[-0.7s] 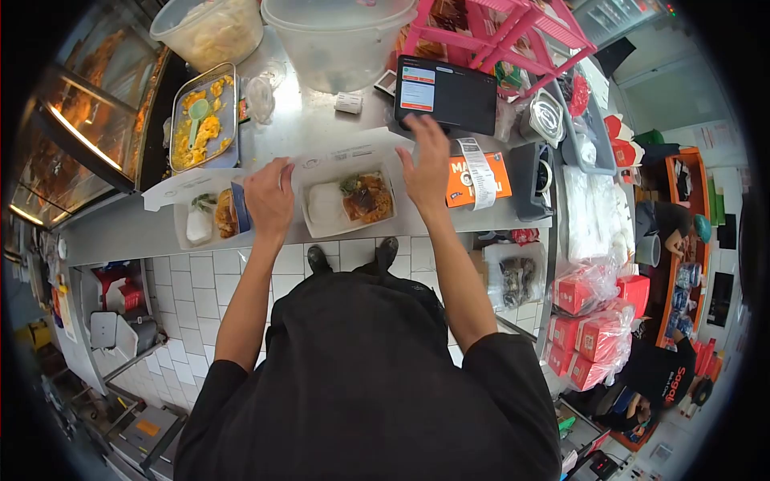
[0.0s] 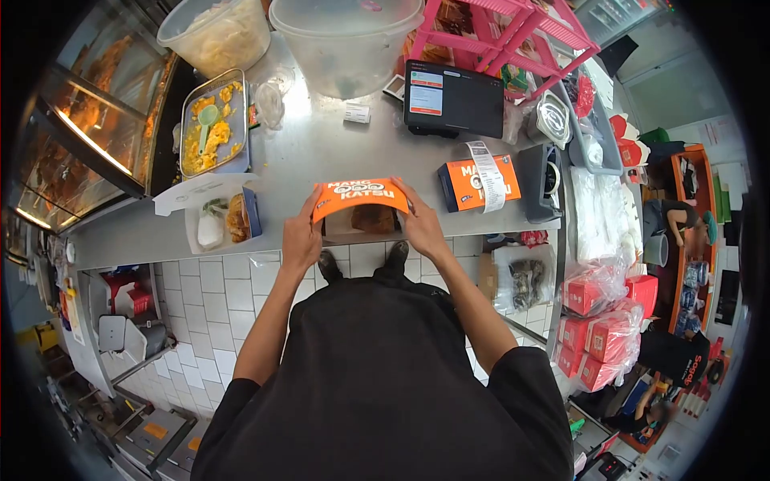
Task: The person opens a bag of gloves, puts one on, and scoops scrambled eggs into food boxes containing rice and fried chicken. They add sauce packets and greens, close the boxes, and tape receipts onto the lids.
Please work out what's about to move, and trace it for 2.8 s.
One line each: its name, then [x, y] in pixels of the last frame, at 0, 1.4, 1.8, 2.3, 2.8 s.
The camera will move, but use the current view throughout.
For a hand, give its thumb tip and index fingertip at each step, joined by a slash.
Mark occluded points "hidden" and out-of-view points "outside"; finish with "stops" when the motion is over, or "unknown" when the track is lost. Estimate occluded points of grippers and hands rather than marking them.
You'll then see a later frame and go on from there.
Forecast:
orange katsu food box: [360, 207] [367, 195] [369, 194] [359, 184] [355, 184]
strip of clear tape: hidden [563, 203] [545, 222] [396, 224] [389, 213]
left hand: [318, 214]/[318, 182] [370, 225]/[367, 182] [368, 223]/[367, 182] [369, 209]/[353, 170] [356, 195]/[346, 172]
right hand: [396, 210]/[396, 178] [563, 208]/[569, 213] [558, 216]/[548, 217] [396, 218]/[395, 231] [380, 227]/[396, 210]

